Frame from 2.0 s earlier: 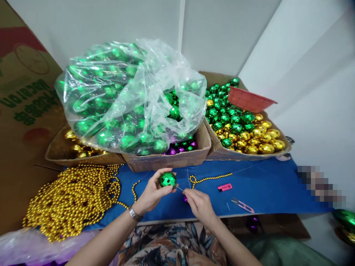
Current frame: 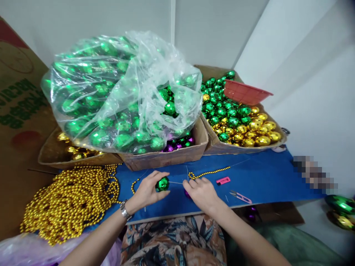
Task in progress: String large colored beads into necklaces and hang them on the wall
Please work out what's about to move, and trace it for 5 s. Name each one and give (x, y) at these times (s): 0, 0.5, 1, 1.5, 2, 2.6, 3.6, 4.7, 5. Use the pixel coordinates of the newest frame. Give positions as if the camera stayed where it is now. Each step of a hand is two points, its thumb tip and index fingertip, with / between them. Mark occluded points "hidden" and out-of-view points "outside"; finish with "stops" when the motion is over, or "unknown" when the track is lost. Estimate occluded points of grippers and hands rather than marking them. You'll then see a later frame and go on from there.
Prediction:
large green faceted bead: (163, 183) (162, 184) (151, 173) (152, 173) (161, 179) (162, 183) (160, 183) (165, 191) (164, 192)
long threaded needle: (176, 183) (175, 187) (172, 184) (172, 187) (174, 189) (174, 191) (172, 191) (158, 186) (156, 187)
left hand: (168, 190)/(170, 174) (160, 189)/(172, 181) (148, 169)/(153, 166) (148, 168)/(154, 166) (161, 182)/(161, 168) (161, 186)/(163, 171) (159, 186)/(161, 171) (122, 165)/(121, 165) (123, 171)/(122, 171)
right hand: (190, 187)/(185, 184) (187, 188)/(183, 186) (186, 194)/(182, 195) (186, 196)/(184, 200) (182, 194)/(178, 195) (181, 196)/(176, 195) (180, 196)/(175, 196) (175, 197)/(171, 199) (174, 198)/(170, 200)

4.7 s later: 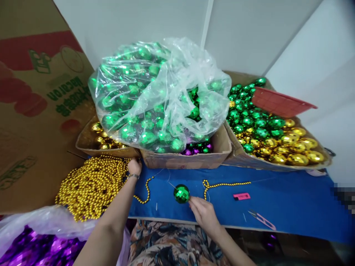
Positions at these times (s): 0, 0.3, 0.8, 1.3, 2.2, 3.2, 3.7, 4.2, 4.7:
large green faceted bead: (181, 194) (179, 194) (178, 193) (178, 193) (180, 194) (186, 185) (189, 181) (179, 185) hidden
long threaded needle: (175, 187) (173, 188) (172, 188) (172, 188) (175, 190) (206, 173) outside (201, 176) (185, 174)
small gold spacer bead: hidden hidden (155, 174) (164, 180) (172, 188) hidden hidden hidden hidden
left hand: (140, 160)/(139, 160) (141, 165)/(140, 165) (154, 172)/(156, 172) (164, 179)/(163, 178) (173, 188)/(173, 188) (199, 194)/(200, 183) (191, 187)/(192, 175) (182, 191)/(183, 176) (185, 187)/(187, 177)
right hand: (191, 202)/(187, 203) (190, 202)/(186, 204) (188, 202)/(185, 205) (189, 203)/(187, 207) (189, 199)/(187, 196) (208, 195)/(197, 192) outside/(336, 204) (213, 187)/(208, 187) (195, 177)/(194, 176)

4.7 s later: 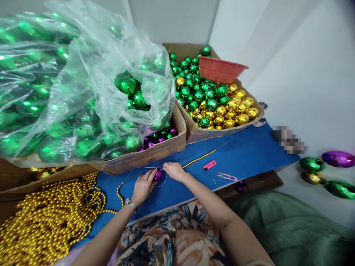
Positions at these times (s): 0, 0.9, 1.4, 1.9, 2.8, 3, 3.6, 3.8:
long threaded needle: (154, 168) (185, 166) (223, 164) (296, 160) hidden hidden hidden hidden
left hand: (157, 181)/(157, 170) (157, 179)/(158, 167) (154, 177)/(155, 166) (154, 176)/(155, 166) (211, 122)/(208, 117) (210, 126)/(208, 120) (206, 126)/(209, 122) (205, 126)/(207, 120)
right hand: (165, 167)/(164, 166) (201, 169)/(191, 168) (251, 188)/(243, 186) (265, 176)/(252, 172) (223, 159)/(213, 159) (223, 159)/(211, 158) (226, 162)/(211, 159) (222, 164)/(208, 160)

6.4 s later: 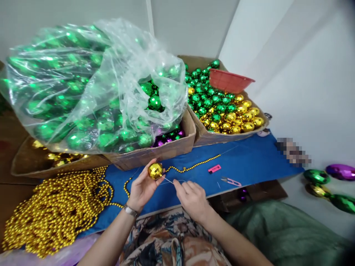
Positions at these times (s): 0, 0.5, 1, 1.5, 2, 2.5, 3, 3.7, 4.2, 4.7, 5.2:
long threaded needle: (169, 181) (170, 182) (169, 182) (159, 177) (153, 182) (146, 183) (153, 184) (161, 182) (193, 148) (247, 137) (251, 134)
large gold faceted bead: (155, 171) (157, 174) (156, 176) (167, 182) (161, 185) (155, 187) (158, 185) (168, 183) (180, 181) (174, 184) (172, 198)
small gold spacer bead: hidden hidden hidden hidden hidden (137, 176) (147, 179) hidden hidden hidden (153, 188)
left hand: (148, 169)/(155, 160) (154, 175)/(154, 162) (157, 183)/(153, 167) (128, 175)/(129, 172) (105, 175)/(110, 174) (132, 177)/(135, 175) (144, 180)/(145, 177) (157, 182)/(157, 179) (186, 193)/(187, 176) (175, 189)/(178, 189) (171, 201)/(174, 189)
right hand: (179, 188)/(173, 182) (179, 189)/(174, 185) (178, 189)/(172, 188) (177, 189)/(171, 188) (172, 191)/(166, 190) (167, 192)/(163, 193) (171, 191)/(167, 190) (170, 185)/(166, 186) (191, 168)/(187, 174) (237, 153)/(233, 158) (240, 151)/(238, 154)

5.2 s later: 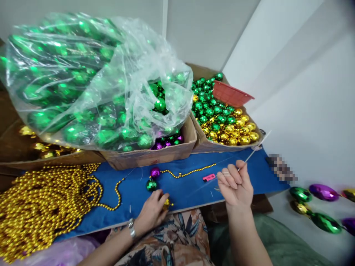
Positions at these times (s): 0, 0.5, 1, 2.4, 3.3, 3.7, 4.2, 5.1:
long threaded needle: (255, 149) (242, 146) (324, 143) hidden (135, 229) (135, 232) (142, 237) (142, 236)
large gold faceted bead: (165, 202) (149, 183) (157, 174) (147, 179) stops
large purple faceted bead: hidden hidden hidden hidden (89, 243) (101, 243) (115, 248) (114, 251)
left hand: (164, 206)/(169, 194) (149, 185)/(152, 172) (157, 178)/(160, 167) outside (67, 254)/(95, 229) (91, 258)/(104, 222) outside/(115, 224) outside/(115, 225)
right hand: (243, 164)/(240, 166) (233, 165)/(227, 166) (284, 165)/(276, 165) (151, 225)/(145, 221) (155, 236)/(149, 232) (150, 235)/(145, 232) (148, 237)/(143, 238) (149, 237)/(143, 238)

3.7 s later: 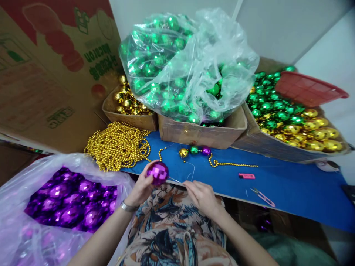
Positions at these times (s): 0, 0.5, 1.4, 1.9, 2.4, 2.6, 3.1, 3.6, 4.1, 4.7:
long threaded needle: (176, 180) (182, 185) (181, 186) (180, 185) (181, 185) (182, 184) (169, 169) (171, 164) (168, 163) (172, 156)
large purple faceted bead: (158, 173) (168, 178) (167, 180) (166, 178) (166, 178) (170, 181) (179, 177) (181, 171) (177, 169) (180, 163)
left hand: (154, 176)/(158, 163) (167, 187)/(168, 165) (166, 188)/(167, 166) (166, 183)/(166, 164) (168, 185)/(167, 165) (170, 188)/(170, 167) (159, 156)/(162, 152) (153, 136)/(151, 136) (153, 136)/(151, 136) (163, 140)/(166, 146)
right hand: (188, 187)/(183, 184) (188, 186)/(182, 187) (187, 189)/(181, 188) (185, 188)/(180, 188) (186, 188)/(180, 188) (184, 188)/(180, 191) (189, 183)/(188, 190) (192, 176)/(190, 182) (189, 174)/(188, 180) (192, 170)/(189, 175)

